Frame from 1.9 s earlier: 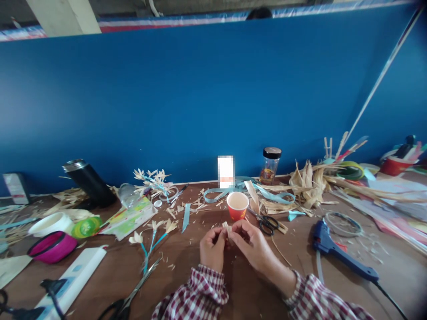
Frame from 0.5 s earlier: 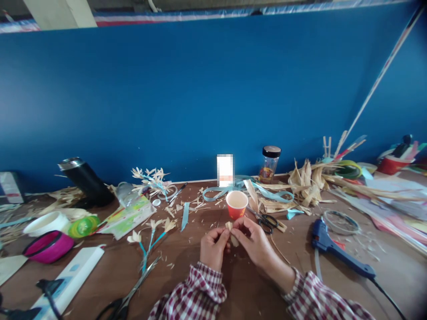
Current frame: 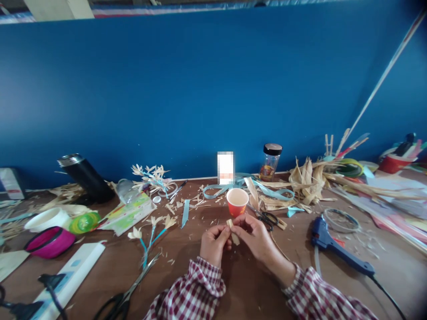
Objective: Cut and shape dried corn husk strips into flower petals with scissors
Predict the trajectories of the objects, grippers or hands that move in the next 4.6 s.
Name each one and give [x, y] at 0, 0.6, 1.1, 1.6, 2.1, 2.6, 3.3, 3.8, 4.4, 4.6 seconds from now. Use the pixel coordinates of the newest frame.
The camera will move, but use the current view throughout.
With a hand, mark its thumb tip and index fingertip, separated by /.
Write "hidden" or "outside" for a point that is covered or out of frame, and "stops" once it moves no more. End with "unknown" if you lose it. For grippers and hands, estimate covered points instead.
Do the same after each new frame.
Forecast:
left hand: [231, 227]/[232, 232] [232, 226]/[233, 232] [232, 226]/[233, 232] [233, 227]/[234, 231] [231, 226]/[232, 232] [234, 228]/[235, 235] [238, 231]/[237, 237] [239, 232]/[240, 236] stops

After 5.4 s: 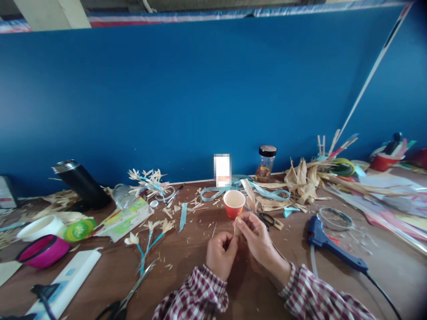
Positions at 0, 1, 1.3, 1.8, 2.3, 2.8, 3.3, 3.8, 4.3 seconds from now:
pale corn husk strip: [237, 229] [240, 226] [236, 232] [233, 234] [232, 234] [232, 236] [231, 235] [229, 231] [221, 226]
left hand: [239, 235]/[238, 248] [235, 237]/[236, 246] [232, 232]/[231, 228] [232, 231]/[236, 229] [233, 232]/[236, 232] [232, 231]/[235, 235] [233, 230]/[234, 236] [230, 228]/[231, 231] [226, 225]/[224, 229]
right hand: [237, 219]/[239, 224] [241, 215]/[242, 219] [236, 219]/[237, 223] [233, 224]/[234, 226] [232, 225]/[233, 227] [232, 224]/[231, 227] [230, 226]/[231, 229] [232, 222]/[232, 229] [224, 232]/[229, 241]

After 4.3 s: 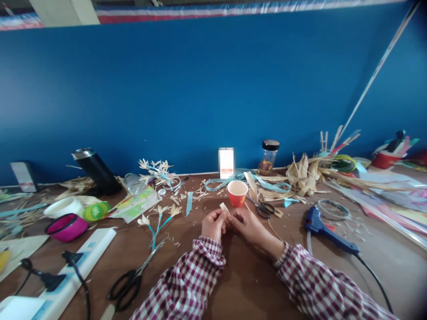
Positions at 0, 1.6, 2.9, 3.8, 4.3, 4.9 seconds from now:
small black-handled scissors: [264, 208] [264, 208] [264, 208] [260, 207] [270, 209] [249, 227]
blue hot glue gun: [324, 229] [329, 230] [345, 215] stops
right hand: [228, 215]/[232, 224] [338, 245]/[338, 240] [354, 227]/[351, 216] [262, 211]/[262, 209] [278, 213]/[271, 208] [247, 232]/[239, 217]

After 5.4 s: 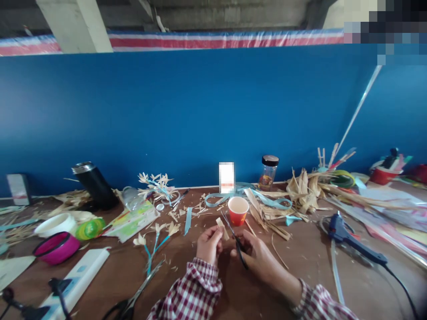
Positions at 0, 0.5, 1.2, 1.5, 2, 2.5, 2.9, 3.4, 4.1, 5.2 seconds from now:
pale corn husk strip: [222, 228] [224, 230] [225, 232] [238, 244] [243, 248] [242, 252] [242, 252] [230, 237] [224, 232] [224, 233]
small black-handled scissors: [237, 243] [238, 245] [237, 241] [250, 234] [252, 234] [252, 235] [251, 235] [244, 239] [236, 242] [237, 243]
left hand: [224, 227]/[223, 230] [228, 227]/[226, 233] [228, 229]/[225, 236] [241, 241]/[240, 247] [247, 244]/[245, 247] [244, 243]/[245, 246] [245, 242]/[244, 249] [232, 231]/[231, 235] [225, 226]/[224, 229] [226, 227]/[224, 231]
right hand: [234, 252]/[232, 242] [233, 255]/[228, 244] [235, 254]/[230, 240] [240, 238]/[243, 225] [242, 238]/[245, 228] [241, 241]/[245, 229] [240, 241]/[245, 227] [239, 246]/[239, 232] [236, 257]/[232, 248] [235, 255]/[231, 253]

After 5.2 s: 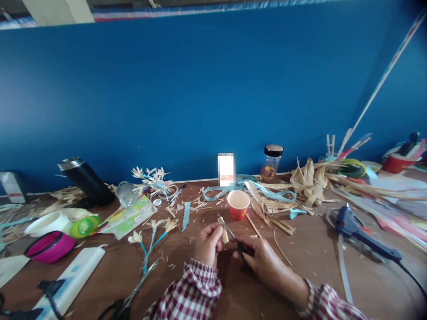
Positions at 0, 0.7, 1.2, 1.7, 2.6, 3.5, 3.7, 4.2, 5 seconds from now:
pale corn husk strip: [223, 230] [222, 230] [236, 246] [239, 250] [234, 237] [230, 243] [231, 241] [234, 231] [234, 232]
small black-handled scissors: [237, 242] [240, 248] [250, 236] [244, 237] hidden [247, 240] [247, 236] [252, 232] [251, 233]
left hand: [225, 225]/[224, 227] [225, 225]/[223, 227] [242, 239]/[240, 243] [243, 249]/[241, 252] [242, 236]/[240, 236] [235, 247]/[233, 253] [239, 245]/[234, 251] [242, 235]/[237, 241] [241, 236]/[237, 245]
right hand: [235, 254]/[231, 251] [234, 250]/[233, 253] [241, 239]/[241, 224] [246, 246]/[238, 234] unknown

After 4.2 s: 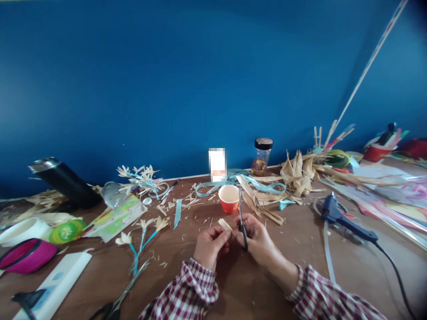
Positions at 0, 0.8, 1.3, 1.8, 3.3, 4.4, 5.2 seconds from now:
pale corn husk strip: [225, 226] [225, 226] [207, 217] [204, 215] [208, 218] [224, 227] [225, 225]
small black-handled scissors: [242, 226] [241, 226] [233, 235] [230, 244] [231, 233] [241, 225] [242, 223]
left hand: [233, 229]/[229, 235] [232, 230]/[229, 239] [214, 216]/[214, 222] [211, 216]/[211, 220] [215, 219]/[215, 226] [232, 229]/[230, 238] [231, 228]/[230, 237]
right hand: [231, 236]/[238, 223] [229, 237]/[237, 223] [226, 243]/[225, 235] [224, 253]/[219, 248] [223, 248]/[222, 232] [230, 236]/[233, 219] [231, 235]/[236, 220]

